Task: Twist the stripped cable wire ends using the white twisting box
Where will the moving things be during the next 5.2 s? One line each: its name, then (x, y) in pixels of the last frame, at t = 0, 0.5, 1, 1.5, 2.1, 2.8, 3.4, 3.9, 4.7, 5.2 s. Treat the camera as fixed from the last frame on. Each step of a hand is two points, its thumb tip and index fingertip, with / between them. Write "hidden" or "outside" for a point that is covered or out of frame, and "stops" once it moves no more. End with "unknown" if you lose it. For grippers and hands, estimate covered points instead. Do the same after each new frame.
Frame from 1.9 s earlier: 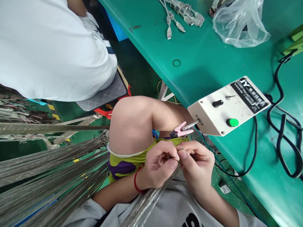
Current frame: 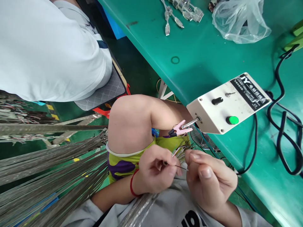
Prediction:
cable with stripped colored wire ends: (169, 163) (174, 161) (178, 160) (176, 164) (173, 159) (174, 157) (177, 156) (170, 151) (168, 150) (161, 140)
left hand: (175, 170)/(176, 166) (171, 172)/(169, 166) (177, 175)/(175, 170) (176, 174)/(175, 169) (173, 164)/(170, 163) (180, 160)/(172, 159) (181, 162)/(178, 160) (171, 156)/(169, 153) (172, 151)/(168, 150) (164, 141)/(160, 142)
right hand: (199, 166)/(189, 159) (177, 156)/(179, 158) (181, 158)/(179, 159) (197, 146)/(176, 147) (175, 162)/(169, 151) (184, 148)/(178, 156) (197, 152)/(178, 156) (174, 150)/(168, 145) (179, 143)/(166, 146) (191, 123)/(172, 122)

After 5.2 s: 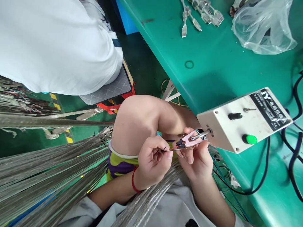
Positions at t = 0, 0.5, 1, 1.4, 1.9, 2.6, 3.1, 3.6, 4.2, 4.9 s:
cable with stripped colored wire ends: (168, 150) (169, 148) (168, 148) (167, 149) (166, 148) (168, 158) (175, 167) (174, 163) (169, 152) (171, 149)
left hand: (172, 151)/(168, 153) (173, 150)/(170, 150) (173, 149)/(170, 151) (169, 148)/(169, 150) (166, 149)/(165, 150) (169, 158)/(168, 160) (178, 167)/(174, 167) (176, 164)/(173, 164) (171, 150)/(168, 152) (176, 148)/(170, 151)
right hand: (204, 137)/(181, 131) (203, 135)/(184, 132) (203, 136)/(183, 130) (195, 177)/(181, 165) (252, 153)/(252, 140) (197, 170)/(195, 162) (176, 164)/(177, 166) (190, 151)/(180, 159) (201, 134)/(180, 131) (201, 134)/(181, 126)

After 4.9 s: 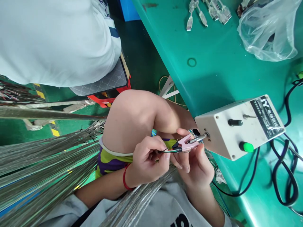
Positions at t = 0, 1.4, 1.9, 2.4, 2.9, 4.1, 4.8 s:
cable with stripped colored wire ends: (166, 151) (177, 195) (182, 194) (179, 187) (173, 177) (165, 170) (161, 152)
left hand: (171, 151)/(164, 154) (179, 195)/(180, 199) (184, 195)/(182, 198) (177, 181)/(176, 191) (177, 182)/(176, 178) (169, 172)/(167, 168) (167, 153)/(162, 153)
right hand: (198, 139)/(178, 129) (177, 179)/(175, 179) (181, 173)/(177, 177) (178, 168)/(174, 172) (173, 163)/(172, 168) (174, 169)/(173, 169) (203, 143)/(181, 133)

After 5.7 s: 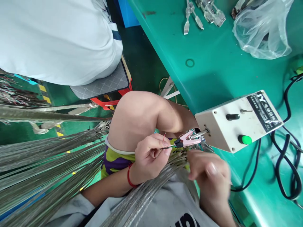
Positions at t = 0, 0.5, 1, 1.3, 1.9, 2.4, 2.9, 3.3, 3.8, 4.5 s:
cable with stripped colored wire ends: (165, 147) (165, 145) (162, 151) (163, 152) (166, 160) (174, 172) (175, 171) (174, 171) (174, 169) (170, 165)
left hand: (171, 149)/(168, 149) (170, 148)/(164, 149) (167, 153)/(162, 153) (170, 154)/(163, 153) (172, 162)/(169, 162) (176, 181)/(178, 176) (175, 180)/(176, 176) (175, 179)/(174, 175) (174, 176)/(174, 174) (172, 168)/(169, 163)
right hand: (208, 153)/(187, 174) (259, 153)/(258, 138) unknown

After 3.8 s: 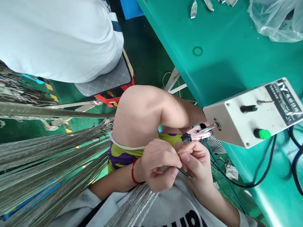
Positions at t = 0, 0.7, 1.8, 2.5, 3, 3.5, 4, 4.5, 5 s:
cable with stripped colored wire ends: (181, 165) (177, 161) (172, 144) (175, 143) (172, 141) (166, 150) (180, 166) (181, 168) (187, 172)
left hand: (181, 172)/(181, 170) (179, 165)/(175, 159) (173, 147)/(169, 147) (176, 147)/(174, 146) (169, 142)/(171, 143) (164, 151)/(163, 150) (177, 171)/(176, 169) (180, 173)/(180, 171) (185, 180)/(187, 177)
right hand: (181, 152)/(180, 157) (183, 162)/(183, 163) (210, 128)/(193, 126) (213, 134)/(184, 131) unknown

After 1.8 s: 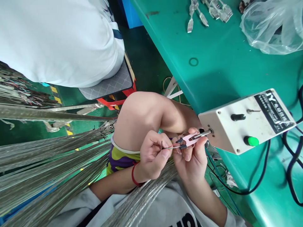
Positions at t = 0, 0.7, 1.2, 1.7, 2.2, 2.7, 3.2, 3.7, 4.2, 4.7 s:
cable with stripped colored wire ends: (168, 148) (171, 148) (168, 145) (162, 154) (175, 170) (175, 172) (181, 176) (176, 175) (174, 169) (165, 156)
left hand: (168, 151)/(165, 151) (171, 151)/(169, 151) (166, 147)/(167, 148) (160, 155)/(159, 154) (172, 175)/(170, 173) (174, 177)/(175, 175) (179, 185)/(181, 182) (177, 184)/(178, 181) (175, 174)/(177, 170) (168, 158)/(166, 156)
right hand: (203, 134)/(188, 132) (206, 140)/(180, 136) unknown

